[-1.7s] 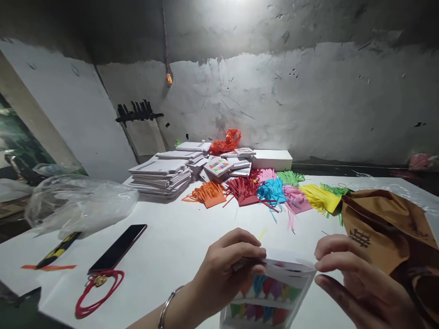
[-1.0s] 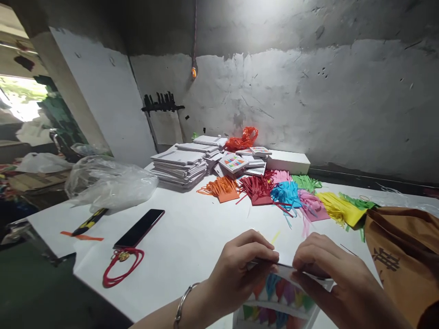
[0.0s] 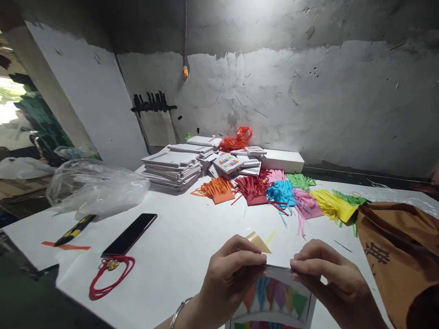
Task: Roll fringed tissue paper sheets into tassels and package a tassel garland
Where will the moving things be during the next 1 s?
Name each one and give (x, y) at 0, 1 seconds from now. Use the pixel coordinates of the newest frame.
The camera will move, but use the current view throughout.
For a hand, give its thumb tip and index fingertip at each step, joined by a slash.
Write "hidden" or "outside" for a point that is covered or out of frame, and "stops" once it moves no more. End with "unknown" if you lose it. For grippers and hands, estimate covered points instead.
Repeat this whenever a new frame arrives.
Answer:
left hand: (262, 268)/(270, 264) (264, 278)/(270, 269)
right hand: (298, 274)/(291, 272) (287, 271)/(275, 264)

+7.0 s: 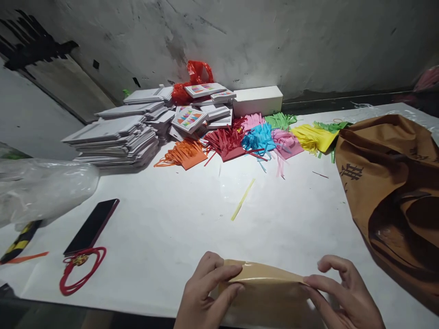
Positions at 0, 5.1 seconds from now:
left hand: (235, 281)/(242, 271) (320, 149)/(318, 149)

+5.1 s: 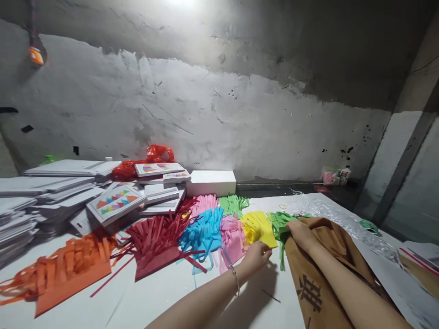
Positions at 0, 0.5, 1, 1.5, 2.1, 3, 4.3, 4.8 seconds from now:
stack of green fringed tissue: (281, 225) (281, 236) (283, 234) (283, 233) (286, 235) (281, 235) (271, 224) (283, 203)
left hand: (274, 250)/(272, 249) (278, 242)/(283, 245) (279, 244)/(281, 245) (276, 244)/(280, 244) (279, 245)/(282, 245) (286, 250)/(285, 250) (258, 213)/(258, 212) (275, 189)/(274, 188)
right hand: (281, 232)/(282, 227) (283, 245)/(287, 249) (279, 253)/(280, 254) (278, 256)/(281, 258) (278, 251)/(286, 255) (280, 247)/(288, 252) unknown

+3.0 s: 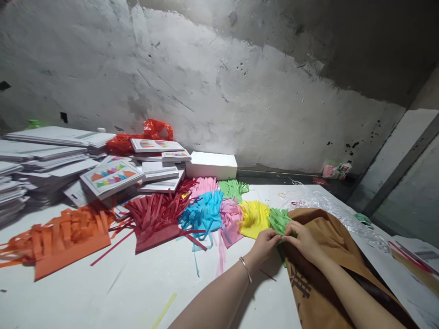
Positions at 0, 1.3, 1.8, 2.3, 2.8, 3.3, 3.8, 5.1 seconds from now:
stack of green fringed tissue: (280, 222) (270, 211) (285, 192) (281, 222) stops
left hand: (284, 236)/(282, 236) (260, 199)/(259, 198) (279, 177)/(277, 176) (292, 257)/(287, 254) unknown

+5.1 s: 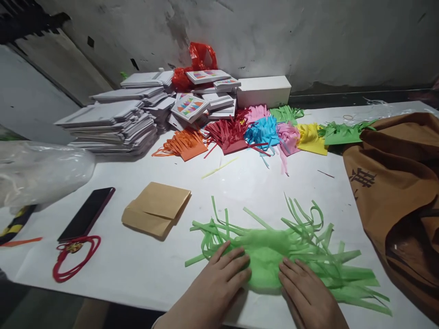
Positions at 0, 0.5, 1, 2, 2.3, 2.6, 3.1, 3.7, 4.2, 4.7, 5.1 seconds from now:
green fringed tissue sheet: (266, 258) (271, 258) (274, 259) (264, 254) (257, 257) (255, 258) (266, 259) (265, 258) (262, 257) stops
left hand: (243, 281)/(256, 276) (253, 273)/(262, 279) (248, 267)/(259, 271) (250, 243)/(248, 243) (201, 243)/(220, 235) (212, 245)/(230, 229) (252, 253)/(255, 258) (250, 235)/(247, 244) (251, 243)/(255, 248) (250, 248)/(252, 253) (241, 244)/(243, 251)
right hand: (291, 287)/(276, 276) (296, 276)/(285, 268) (314, 297)/(303, 273) (278, 257)/(267, 252) (274, 259)/(266, 254) (278, 258)/(266, 253) (282, 253)/(277, 257) (281, 237)/(276, 233) (268, 247)/(264, 250) (279, 252)/(271, 254) (277, 237)/(278, 246)

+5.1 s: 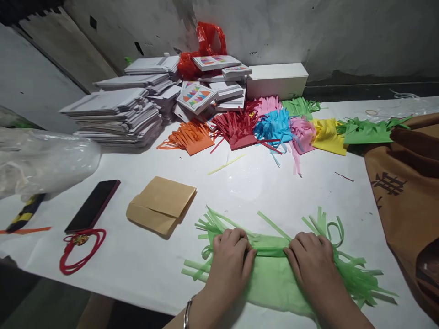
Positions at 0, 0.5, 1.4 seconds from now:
left hand: (249, 249)/(251, 256) (257, 252)/(262, 259) (263, 248)/(264, 255)
right hand: (289, 245)/(289, 254) (294, 247)/(284, 248) (292, 256)/(282, 257)

